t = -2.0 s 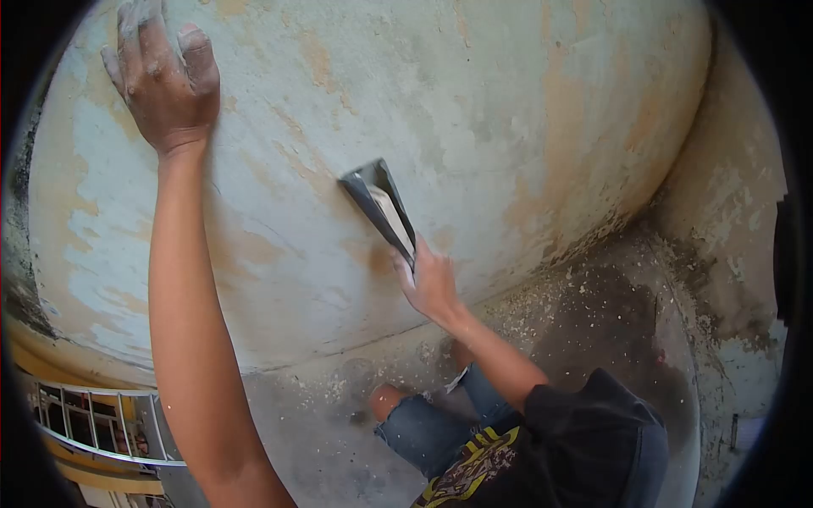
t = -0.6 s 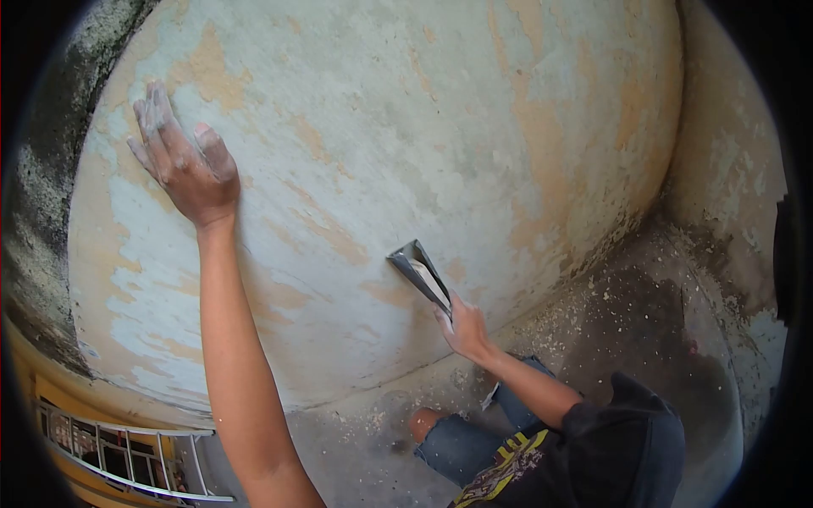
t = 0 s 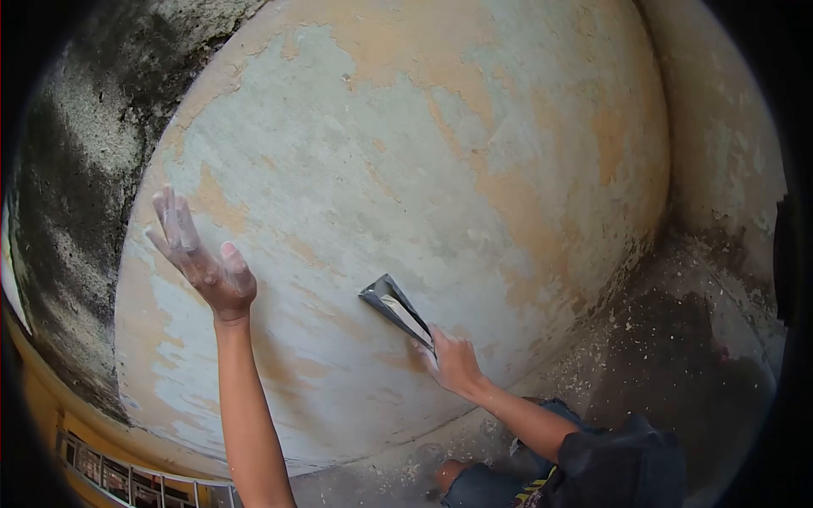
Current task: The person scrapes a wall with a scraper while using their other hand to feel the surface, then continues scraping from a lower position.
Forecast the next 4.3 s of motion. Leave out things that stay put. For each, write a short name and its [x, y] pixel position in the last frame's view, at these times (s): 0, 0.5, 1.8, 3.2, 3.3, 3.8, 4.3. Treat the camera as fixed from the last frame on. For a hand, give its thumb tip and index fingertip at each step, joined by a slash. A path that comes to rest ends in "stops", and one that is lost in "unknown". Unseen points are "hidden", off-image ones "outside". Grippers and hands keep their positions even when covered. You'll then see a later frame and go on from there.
dark scraper with pale wooden core: [399, 311] [425, 336] [433, 300] [450, 311] [431, 284] [446, 305] [453, 324]
left hand: [226, 237]/[176, 192] [280, 193]/[277, 121] [264, 185]/[241, 122] stops
right hand: [418, 347]/[428, 332] [437, 367]/[446, 352] [446, 337]/[452, 327] [454, 342]/[460, 333] [436, 320]/[444, 311] [450, 340]/[455, 329] [454, 346]/[462, 339]

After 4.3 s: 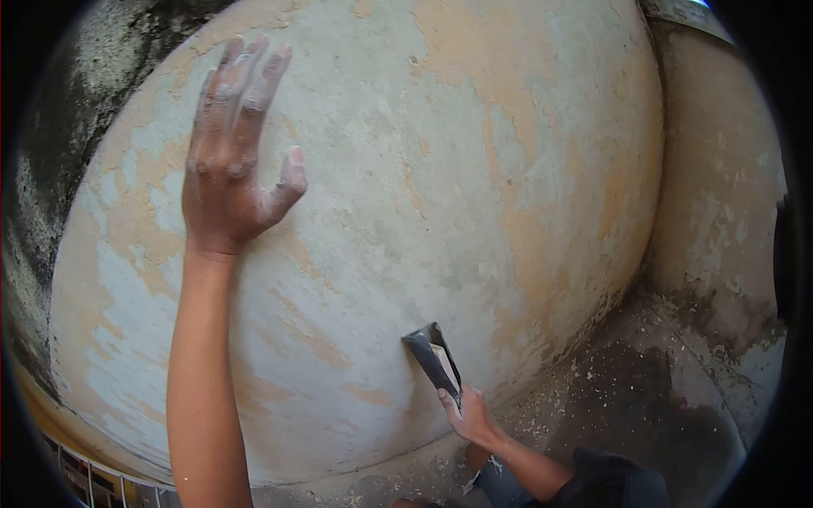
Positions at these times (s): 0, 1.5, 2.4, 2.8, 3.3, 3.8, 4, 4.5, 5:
dark scraper with pale wooden core: [437, 361] [444, 353] [416, 303] [422, 321] [437, 371] [431, 349] [438, 367] [437, 353] [429, 331]
left hand: [286, 146]/[296, 51] [301, 151]/[266, 49] [309, 157]/[269, 57] [311, 159]/[270, 56] [293, 141]/[282, 58] [295, 139]/[287, 61] [292, 137]/[280, 65] [292, 154]/[272, 59] [292, 154]/[271, 60]
right hand: [437, 384]/[444, 376] [436, 378]/[443, 378] [411, 347]/[417, 346] [419, 362]/[423, 359] [438, 396]/[445, 390] [433, 378]/[441, 369] [438, 394]/[445, 385] [438, 381]/[445, 374] [431, 373]/[437, 365]

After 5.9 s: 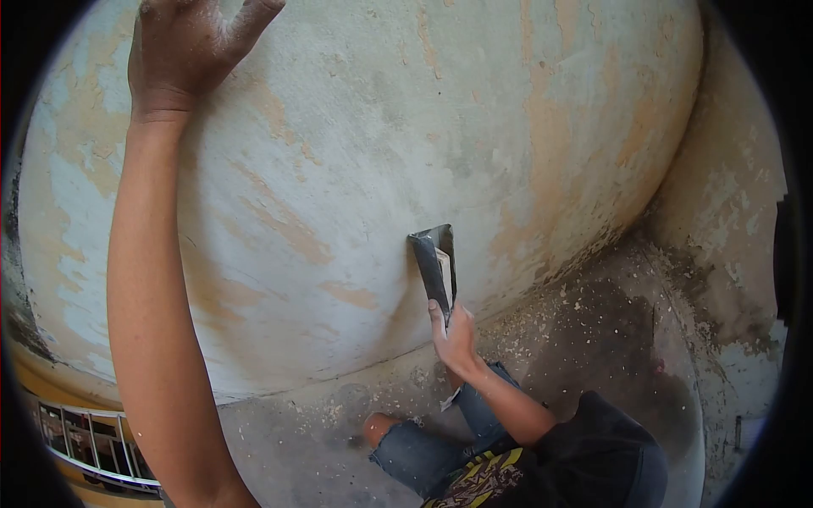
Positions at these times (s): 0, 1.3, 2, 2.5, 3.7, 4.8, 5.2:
dark scraper with pale wooden core: [436, 271] [432, 234] [433, 242] [427, 250] [561, 304] [621, 210] [558, 242]
right hand: [431, 295]/[437, 290] [438, 290]/[451, 268] [437, 294]/[450, 273] [425, 294]/[437, 279] [548, 341]/[554, 332] [616, 236]/[597, 233] [559, 274]/[554, 280]

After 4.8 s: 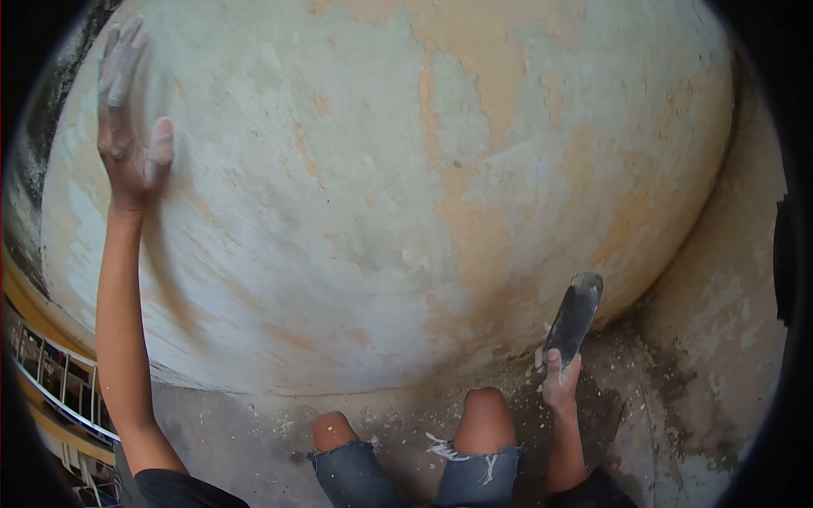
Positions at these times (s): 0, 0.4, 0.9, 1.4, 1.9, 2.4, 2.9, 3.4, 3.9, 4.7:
dark scraper with pale wooden core: [573, 320] [479, 345] [440, 370] [382, 331] [400, 334] [379, 320] [374, 327] [365, 305] [383, 336] [352, 293]
left hand: [170, 109]/[149, 39] [166, 121]/[143, 41] [118, 162]/[73, 89] [291, 382]/[291, 355] [325, 376]/[278, 366] [347, 358]/[285, 346] unknown
right hand: [553, 350]/[542, 338] [468, 377]/[468, 379] [420, 404]/[432, 399] [379, 375]/[400, 371] [388, 367]/[405, 355] [362, 353]/[379, 348] [360, 363]/[377, 359] [351, 343]/[364, 334] [369, 359]/[381, 351] [335, 339]/[352, 335]

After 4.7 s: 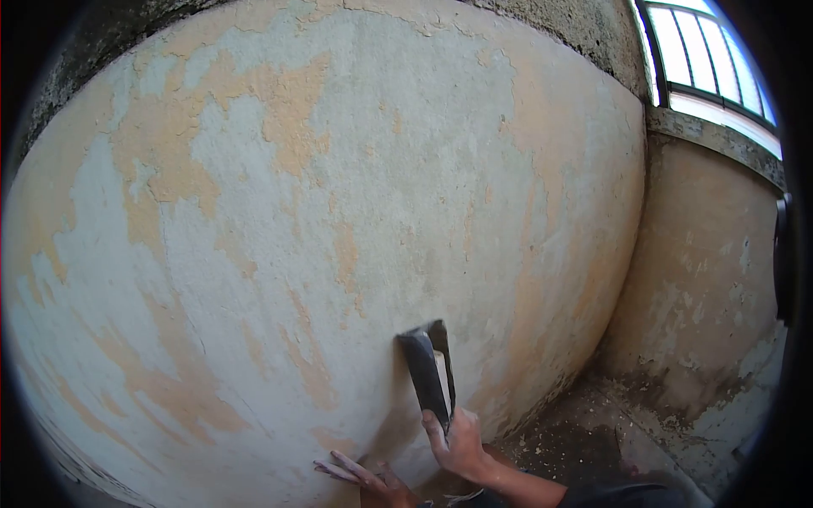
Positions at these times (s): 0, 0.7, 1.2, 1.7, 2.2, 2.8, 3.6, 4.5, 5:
dark scraper with pale wooden core: [431, 372] [425, 394] [422, 362] [412, 388] [438, 415] [440, 406] [442, 416] [459, 388] [472, 371]
right hand: [422, 419]/[434, 412] [420, 432]/[431, 421] [411, 411]/[420, 400] [403, 429]/[412, 421] [433, 445]/[441, 437] [438, 442]/[448, 431] [435, 441]/[444, 433] [449, 420]/[458, 418] [462, 405]/[469, 398]

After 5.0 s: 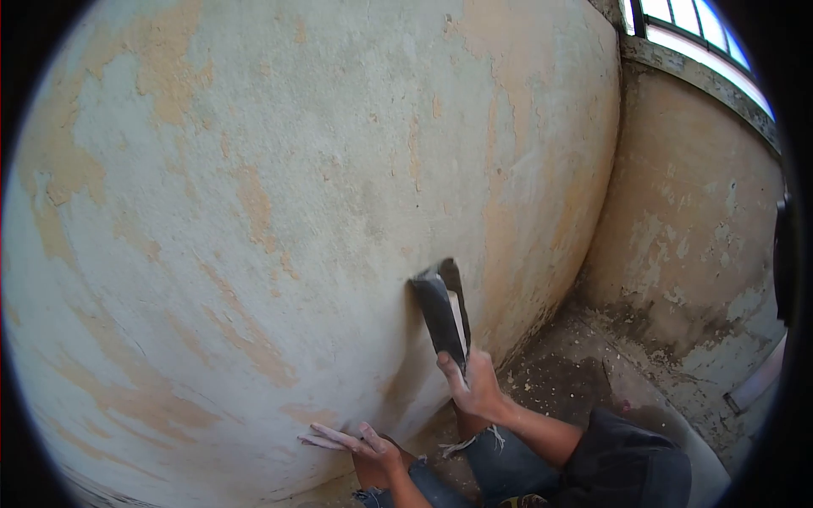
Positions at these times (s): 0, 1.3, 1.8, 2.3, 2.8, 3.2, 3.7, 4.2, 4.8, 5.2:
dark scraper with pale wooden core: [445, 317] [429, 350] [432, 310] [435, 350] [412, 338] [397, 335] [397, 297] [412, 330] [400, 299] [405, 336]
right hand: [439, 358]/[445, 349] [428, 386]/[436, 376] [433, 357]/[445, 345] [433, 391]/[442, 384] [412, 388]/[426, 377] [406, 389]/[420, 373] [398, 369]/[413, 357] [410, 374]/[427, 362] [403, 366]/[419, 354] [409, 383]/[424, 373]

